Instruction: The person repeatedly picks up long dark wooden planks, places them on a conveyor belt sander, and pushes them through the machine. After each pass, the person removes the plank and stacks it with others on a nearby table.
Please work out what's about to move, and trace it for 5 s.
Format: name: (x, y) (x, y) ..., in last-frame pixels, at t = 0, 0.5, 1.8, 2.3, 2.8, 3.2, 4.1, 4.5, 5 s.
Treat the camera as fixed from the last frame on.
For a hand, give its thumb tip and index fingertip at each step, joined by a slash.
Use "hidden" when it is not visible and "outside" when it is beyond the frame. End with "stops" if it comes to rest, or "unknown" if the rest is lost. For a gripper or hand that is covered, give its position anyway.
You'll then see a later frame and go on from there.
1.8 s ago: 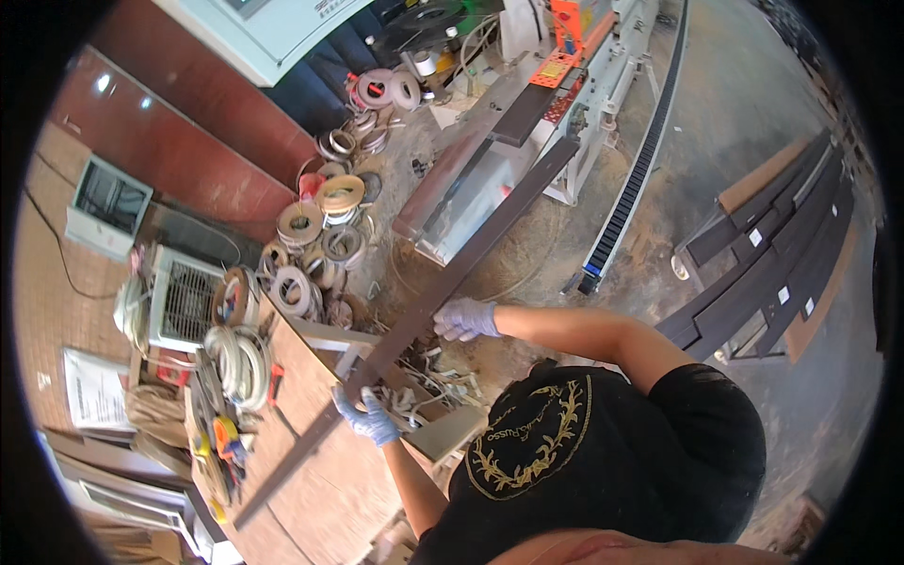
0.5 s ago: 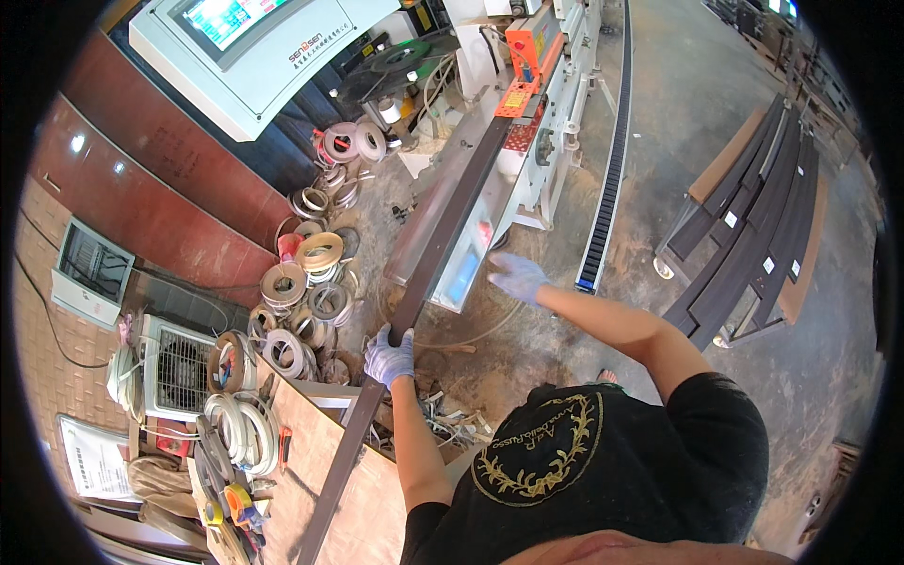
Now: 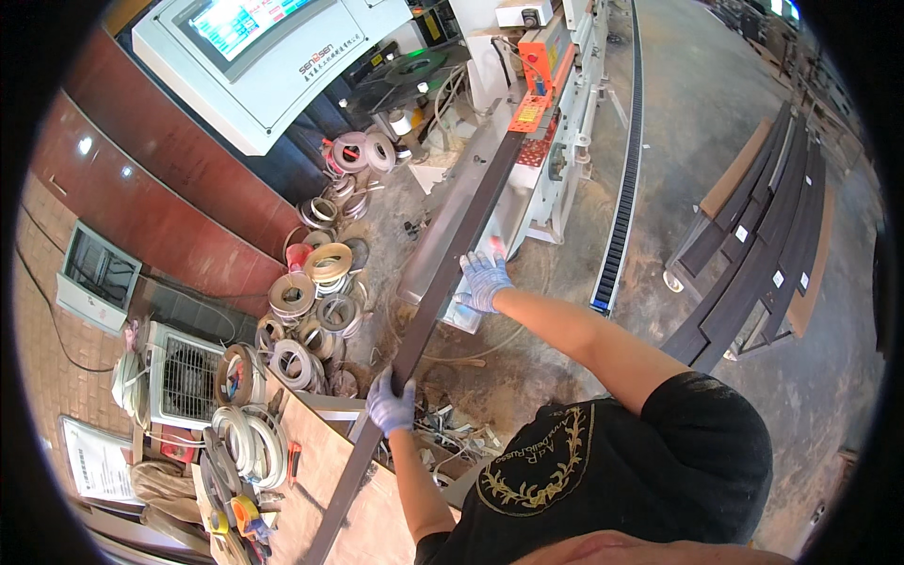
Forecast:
long narrow dark wooden plank: (417, 336) (415, 341) (419, 330) (419, 329) (419, 328) (421, 326) (421, 324) (423, 321) (429, 310)
left hand: (415, 383)/(389, 369) (397, 404)/(375, 392) (397, 403)/(375, 392) (397, 404)/(376, 391) (400, 402)/(376, 390) (396, 404)/(376, 391) (399, 402)/(377, 389) (401, 400)/(378, 387) (410, 384)/(385, 372)

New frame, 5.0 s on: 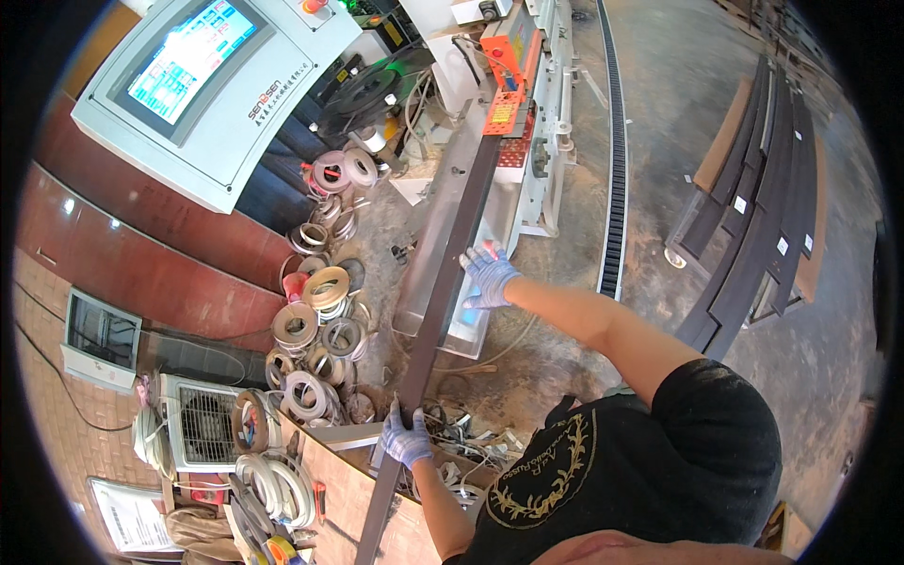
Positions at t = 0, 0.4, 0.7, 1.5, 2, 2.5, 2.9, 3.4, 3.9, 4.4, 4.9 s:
long narrow dark wooden plank: (431, 332) (444, 288) (486, 165) stops
long wide dark wooden plank: (764, 230) (764, 230) (764, 230) (764, 230) (773, 233) (777, 191) (784, 214) (765, 225) (657, 352) (549, 446) (500, 438)
left hand: (422, 411)/(395, 402) (447, 345)/(422, 332) (513, 373)/(492, 358) (576, 397)/(569, 382) (565, 406)/(560, 392) (568, 411)/(559, 404) (575, 403)/(565, 397) (616, 377)/(614, 372) (390, 510)/(395, 492) (426, 510)/(436, 488) (406, 549)/(389, 562)
right hand: (467, 304)/(465, 255) (483, 299)/(483, 258) (600, 348)/(592, 332) (715, 324)/(709, 332) (748, 286)/(766, 286) (755, 210)/(770, 209) (758, 273)/(776, 269) (644, 378)/(634, 377) (712, 261)/(694, 267) (707, 281)/(685, 284) (537, 344)/(528, 349)

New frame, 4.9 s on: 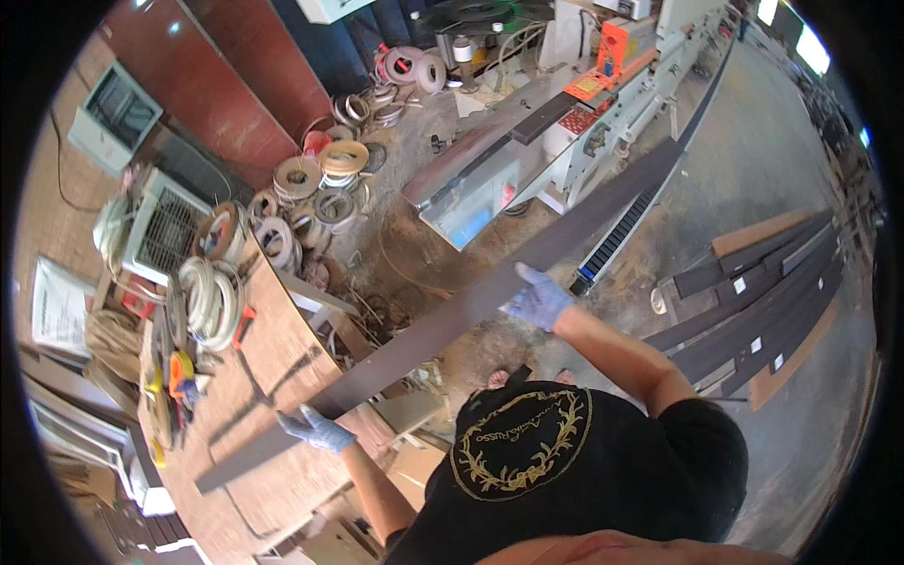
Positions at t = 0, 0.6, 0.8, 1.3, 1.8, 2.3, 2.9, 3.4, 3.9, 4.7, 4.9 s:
long wide dark wooden plank: (449, 321) (394, 277) (395, 272) (398, 256) (406, 241) (411, 236) (415, 231) (420, 226) (422, 224) stops
left hand: (299, 406)/(277, 415) (338, 364)/(316, 340) (340, 356)/(320, 329) (385, 296)/(365, 274) (393, 281)/(376, 260) (394, 280)/(375, 259) (395, 279)/(376, 259) (397, 278)/(378, 258) stops
right hand: (518, 267)/(506, 269) (464, 278)/(460, 271) (471, 254)/(478, 241) (452, 213)/(481, 185) (464, 214)/(489, 174) stops

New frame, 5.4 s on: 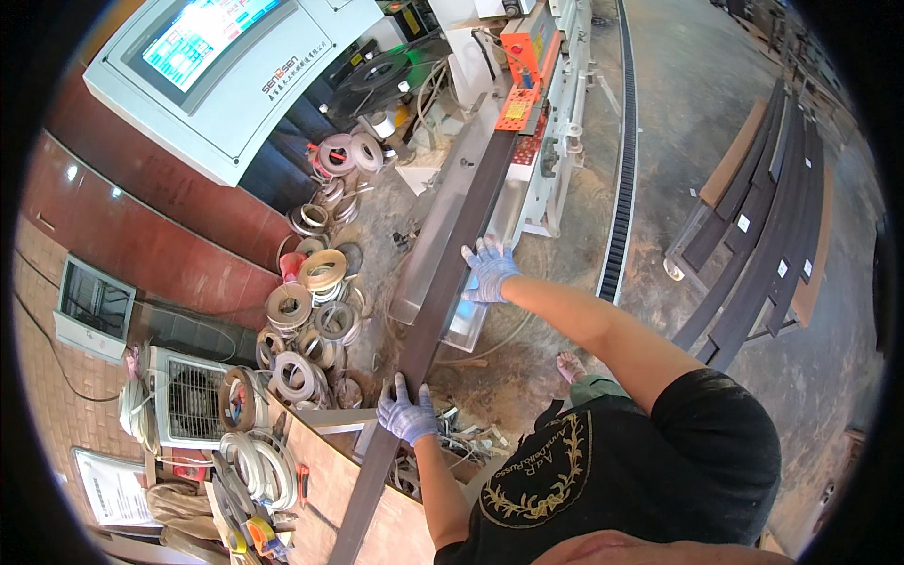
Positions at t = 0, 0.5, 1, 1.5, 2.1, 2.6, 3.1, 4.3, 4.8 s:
long wide dark wooden plank: (427, 332) (432, 315) (438, 301) (451, 275) (483, 206) stops
long dark wooden plank with white label: hidden hidden hidden hidden (765, 288) (770, 270) (792, 274) (508, 496) (550, 475)
left hand: (424, 387)/(399, 375) (425, 392)/(399, 378) (425, 393)/(399, 378) (438, 359)/(414, 345) (541, 401)/(532, 384) (573, 404)/(567, 388) (663, 401)/(658, 378) (419, 530)/(420, 505) (479, 509)/(484, 485)

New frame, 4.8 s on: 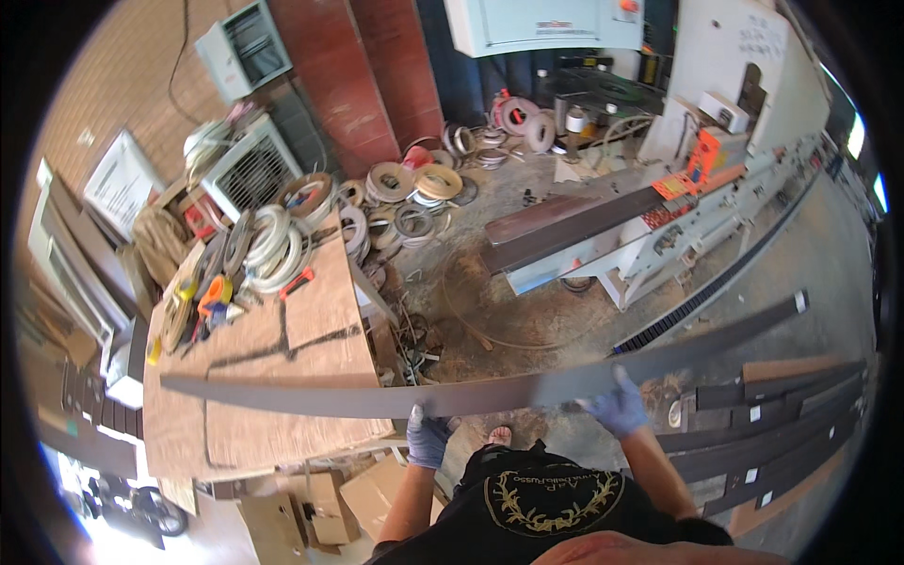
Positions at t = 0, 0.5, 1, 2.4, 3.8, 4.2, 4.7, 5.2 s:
long dark wooden plank with white label: (516, 391) (447, 310) (455, 299) (481, 271) (613, 237) (574, 234) (487, 257) (491, 254)
left hand: (413, 406)/(431, 397) (382, 384)/(385, 371) (367, 358)/(349, 328) (383, 325)/(371, 298) (528, 320)/(513, 286) (501, 306)/(484, 277) (436, 303)/(416, 281) (438, 306)/(418, 281)
right hand: (621, 367)/(596, 367) (422, 321)/(415, 333) (516, 365)/(499, 361) (569, 440)/(567, 445) (579, 460)/(581, 463) (582, 443)/(583, 444) (580, 299)/(589, 291) unknown

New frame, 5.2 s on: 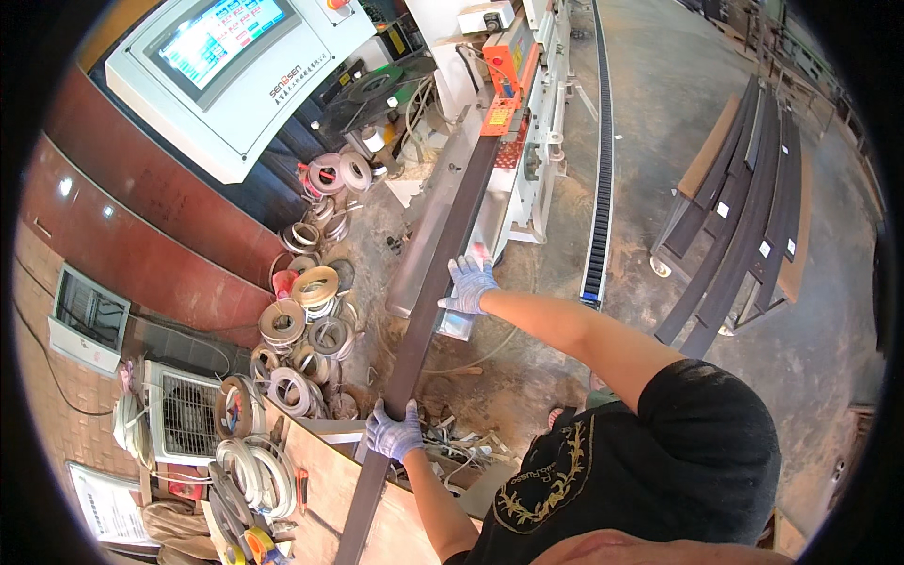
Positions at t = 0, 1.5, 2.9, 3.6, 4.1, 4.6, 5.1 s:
long dark wooden plank with white label: (415, 343) hidden (426, 309) (434, 290) (446, 227) stops

